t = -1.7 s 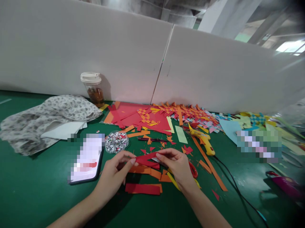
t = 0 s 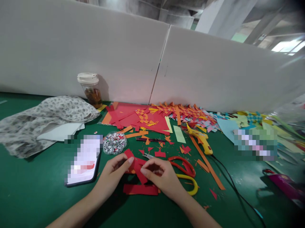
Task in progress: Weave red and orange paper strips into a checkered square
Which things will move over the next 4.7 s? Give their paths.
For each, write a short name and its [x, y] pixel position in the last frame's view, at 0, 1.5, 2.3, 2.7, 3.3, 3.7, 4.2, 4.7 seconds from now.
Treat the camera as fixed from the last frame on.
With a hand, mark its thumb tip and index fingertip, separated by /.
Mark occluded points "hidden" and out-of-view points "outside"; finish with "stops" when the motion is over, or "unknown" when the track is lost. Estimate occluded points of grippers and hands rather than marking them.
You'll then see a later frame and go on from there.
red folded paper strip: [136, 167] [135, 169] [135, 169] [136, 169] [132, 158] [137, 161] [140, 168] [129, 159]
left hand: [134, 159]/[133, 168] [134, 161]/[132, 169] [134, 161]/[135, 168] [135, 162]/[137, 168] [130, 154]/[128, 166] [132, 157]/[127, 166] [138, 170]/[140, 161] [131, 157]/[135, 158]
right hand: [142, 170]/[142, 169] [158, 137]/[158, 139] [161, 138]/[162, 141] [161, 144]/[158, 144] [142, 167]/[145, 168] [155, 154]/[159, 165] [165, 161]/[155, 166] [142, 172]/[142, 160]

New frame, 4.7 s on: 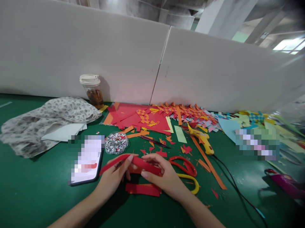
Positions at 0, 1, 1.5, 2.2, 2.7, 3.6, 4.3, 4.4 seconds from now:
red folded paper strip: [131, 159] [126, 154] [126, 164] [133, 158] [139, 165] [139, 177] [142, 174] [143, 171]
orange folded paper strip: hidden [139, 168] [140, 158] [154, 145] [148, 151] [136, 163] stops
left hand: [133, 157]/[137, 158] [126, 152]/[124, 153] [127, 158]/[124, 156] [134, 157]/[132, 158] [140, 167]/[138, 166] [142, 168]/[145, 172] [141, 164]/[141, 174] [140, 163]/[140, 164]
right hand: [144, 172]/[143, 160] [143, 173]/[146, 167] [147, 162]/[151, 160] [159, 150]/[161, 153] [154, 155]/[157, 158] [148, 158]/[149, 167] [149, 159]/[151, 163] [150, 158]/[151, 162]

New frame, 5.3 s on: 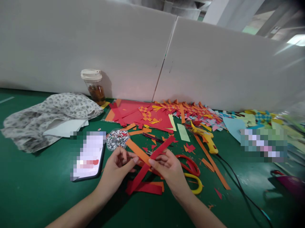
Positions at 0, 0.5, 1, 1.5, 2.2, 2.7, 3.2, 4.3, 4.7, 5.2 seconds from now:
red folded paper strip: [149, 165] [142, 167] [143, 162] [152, 159] [156, 160] [152, 158] [147, 161] [150, 160] [151, 159] [158, 164]
orange folded paper strip: [140, 154] [132, 157] [130, 159] [132, 163] [134, 162] [126, 166] [125, 164] [129, 167] [130, 165] [135, 152]
left hand: [138, 158]/[127, 160] [141, 161]/[141, 164] [140, 159]/[140, 162] [146, 169]/[147, 170] [149, 175]/[146, 166] [143, 164]/[137, 165] [141, 160]/[134, 162] [143, 167]/[140, 166] [145, 172]/[138, 165] [143, 165]/[142, 158]
right hand: [150, 160]/[156, 154] [151, 162]/[156, 149] [145, 174]/[144, 173] [148, 166]/[152, 160] [151, 161]/[158, 152] [148, 164]/[166, 140] [145, 169]/[147, 163] [149, 161]/[156, 160] [152, 160]/[163, 144] [147, 166]/[151, 153]

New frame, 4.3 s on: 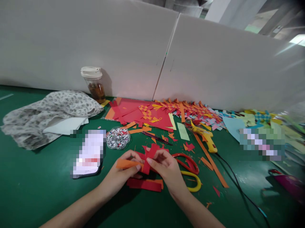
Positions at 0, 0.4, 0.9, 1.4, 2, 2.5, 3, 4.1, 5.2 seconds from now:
red folded paper strip: [150, 158] [151, 157] [157, 163] [160, 163] [145, 143] [144, 143] [144, 142] [146, 146] [148, 148]
orange folded paper strip: [129, 165] [130, 163] [135, 150] [139, 146] [123, 138] [124, 135] [121, 137] [127, 136] [129, 137]
red folded paper strip: [144, 184] [144, 184] [144, 184] [144, 184] [143, 183] [165, 155] [145, 170] [152, 160] [152, 160]
orange folded paper strip: hidden hidden hidden hidden [149, 166] [149, 166] [149, 166] [170, 142] [161, 134]
left hand: [143, 165]/[139, 164] [144, 170]/[138, 163] [143, 162]/[142, 157] [143, 164]/[141, 153] [132, 151]/[127, 149] [131, 149]/[126, 148] [131, 148]/[126, 149] [133, 150]/[126, 147] [135, 152]/[125, 154]
right hand: [149, 160]/[155, 159] [152, 158]/[162, 143] [147, 164]/[150, 151] [148, 161]/[153, 154] [139, 181]/[144, 180] [167, 145]/[165, 150] [154, 155]/[153, 163] [174, 142]/[169, 143] [163, 147]/[160, 141]

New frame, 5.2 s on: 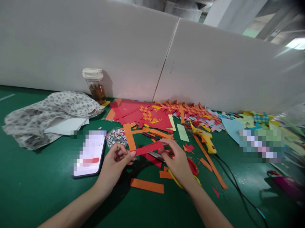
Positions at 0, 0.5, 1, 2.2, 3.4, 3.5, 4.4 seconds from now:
orange folded paper strip: [161, 135] [151, 131] [177, 125] [167, 138] [152, 145] [154, 145] [149, 157]
left hand: [135, 152]/[125, 154] [135, 153]/[132, 150] [135, 153]/[135, 151] [133, 151]/[132, 149] [136, 154]/[135, 154] [135, 153]/[134, 153] [134, 152]/[133, 152]
right hand: [164, 148]/[160, 142] [157, 133]/[157, 131] [171, 136]/[170, 131] [173, 147]/[179, 135] [157, 151]/[162, 140] [156, 151]/[162, 140] [153, 153]/[155, 157]

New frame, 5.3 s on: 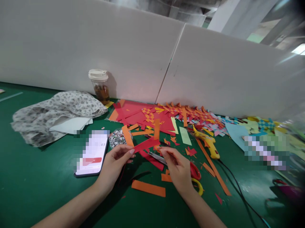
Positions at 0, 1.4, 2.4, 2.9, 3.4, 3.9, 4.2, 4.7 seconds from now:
red folded paper strip: [146, 144] [153, 165] [147, 145] [148, 144] [155, 153] [154, 152] [152, 149] [152, 149]
orange folded paper strip: [128, 137] [141, 149] [127, 140] [124, 137] [132, 143] [131, 144] [130, 143] [129, 143]
orange folded paper strip: [157, 135] [146, 151] [134, 141] [132, 138] [140, 145] [139, 146] [138, 146] [137, 145]
orange folded paper strip: [149, 188] [149, 188] [160, 162] [162, 151] [178, 164] [168, 159] [164, 151] [175, 138]
left hand: [133, 151]/[133, 150] [145, 168]/[144, 168] [134, 153]/[137, 150] [135, 153]/[134, 152] [140, 160]/[142, 157] [139, 162]/[142, 157] [139, 159]/[140, 154] [138, 159]/[139, 155]
right hand: [164, 152]/[161, 152] [150, 162]/[154, 150] [158, 157]/[158, 145] [166, 151]/[165, 148] [174, 142]/[170, 145] [165, 148]/[166, 148] [169, 154]/[167, 141] [170, 144]/[165, 146]

